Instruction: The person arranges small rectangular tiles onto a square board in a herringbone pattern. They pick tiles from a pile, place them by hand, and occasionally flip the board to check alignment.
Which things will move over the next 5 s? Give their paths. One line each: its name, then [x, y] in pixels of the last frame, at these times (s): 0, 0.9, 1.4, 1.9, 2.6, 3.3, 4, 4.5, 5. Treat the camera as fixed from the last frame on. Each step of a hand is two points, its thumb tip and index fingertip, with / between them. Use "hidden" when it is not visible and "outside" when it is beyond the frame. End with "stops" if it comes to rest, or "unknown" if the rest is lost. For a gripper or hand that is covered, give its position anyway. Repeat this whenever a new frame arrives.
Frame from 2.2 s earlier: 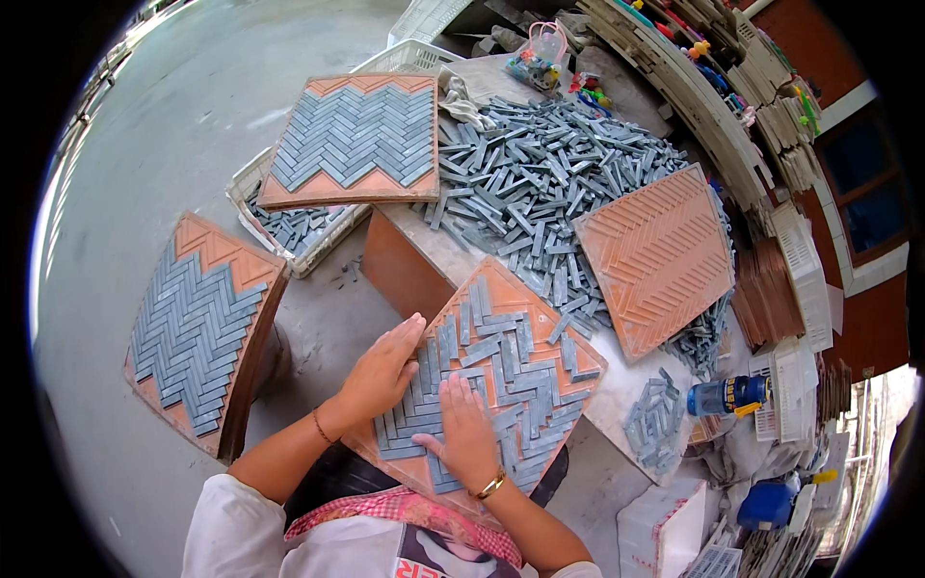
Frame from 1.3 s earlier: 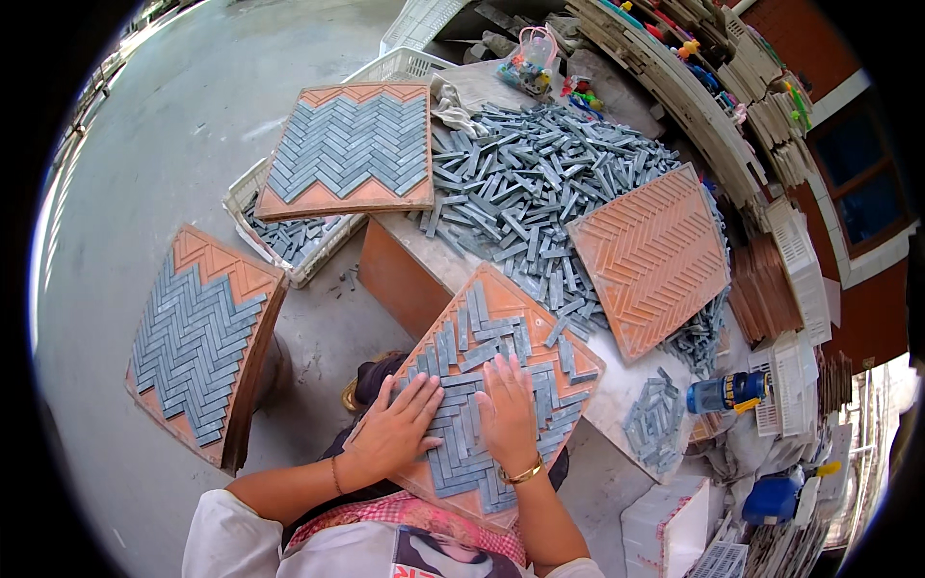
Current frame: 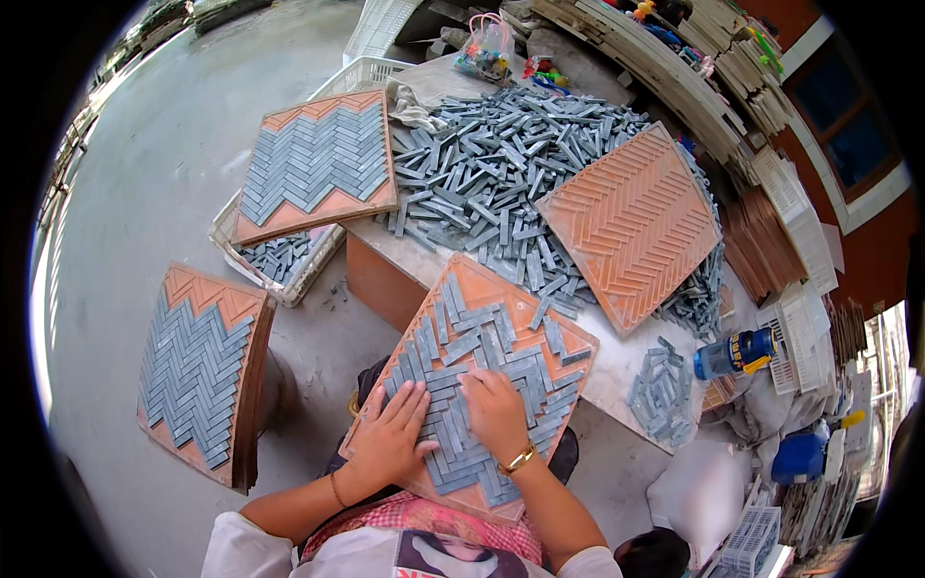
right hand: [466, 392]/[465, 376] [433, 364]/[435, 350] [438, 353]/[439, 336] [447, 324]/[443, 303] [461, 303]/[464, 290] [452, 294]/[454, 279] [464, 288]/[464, 272] [460, 299]/[457, 283] [513, 308]/[514, 298]

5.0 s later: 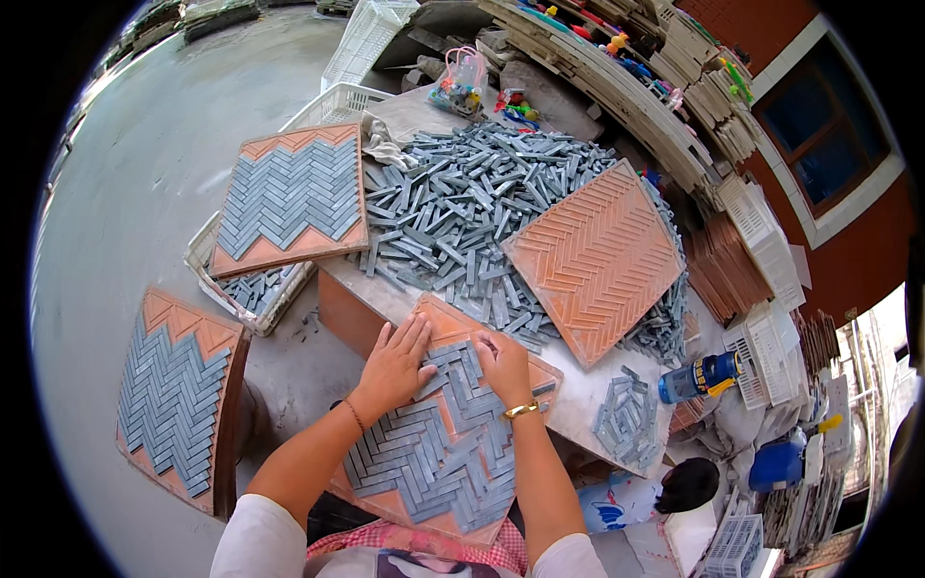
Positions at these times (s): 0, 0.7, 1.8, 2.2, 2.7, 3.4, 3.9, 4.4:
right hand: [478, 344]/[479, 334] [429, 386]/[439, 346] [420, 382]/[420, 378] [416, 384]/[416, 378] [426, 368]/[427, 366] [438, 370]/[440, 364] [443, 384]/[451, 378] [438, 402]/[450, 394]

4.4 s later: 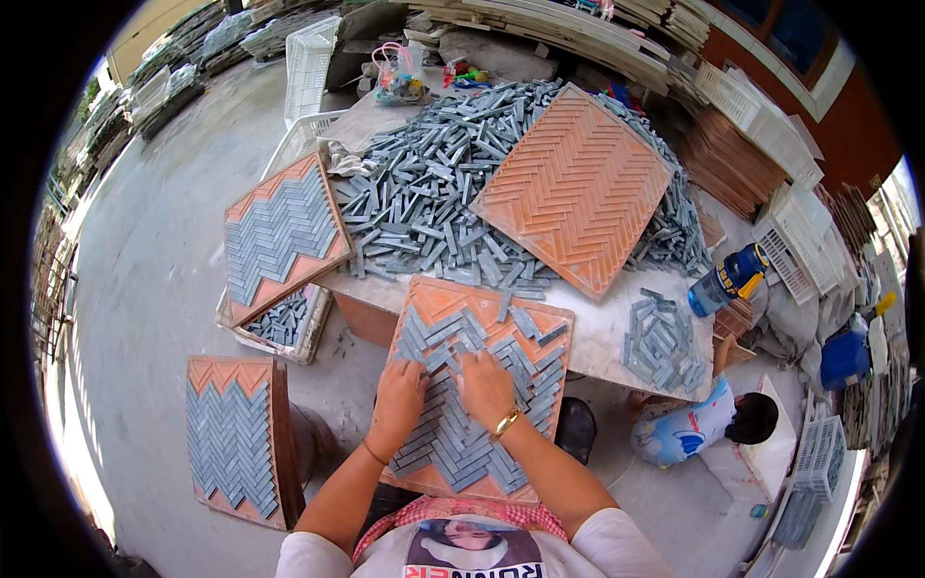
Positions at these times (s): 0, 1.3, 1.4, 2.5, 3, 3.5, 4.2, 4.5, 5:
left hand: [424, 381]/[423, 373] [434, 381]/[432, 350] [440, 386]/[433, 351] [466, 410]/[440, 365] unknown
right hand: [459, 373]/[467, 363] [466, 371]/[462, 357] [468, 343]/[467, 334] [457, 330]/[448, 318] [458, 327]/[451, 319] [457, 338]/[454, 331] [490, 331]/[490, 325] [481, 343]/[481, 336] [470, 319]/[469, 306]

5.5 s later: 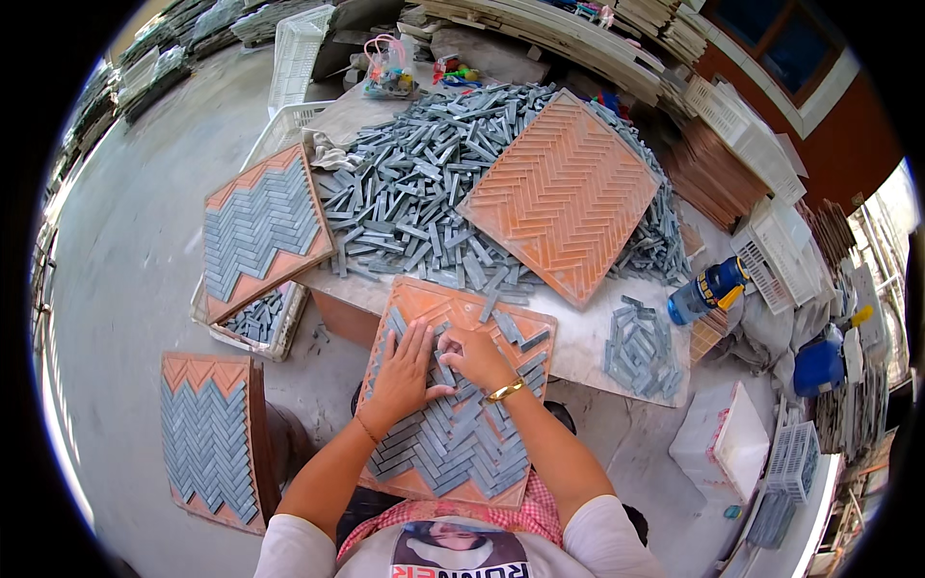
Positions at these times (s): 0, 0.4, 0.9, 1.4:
left hand: [453, 390]/[428, 330] [469, 391]/[451, 335] [474, 386]/[465, 336] [452, 397]/[453, 355]
right hand: [443, 359]/[444, 348] [490, 352]/[491, 347] [502, 372]/[502, 363] [469, 414]/[466, 406]

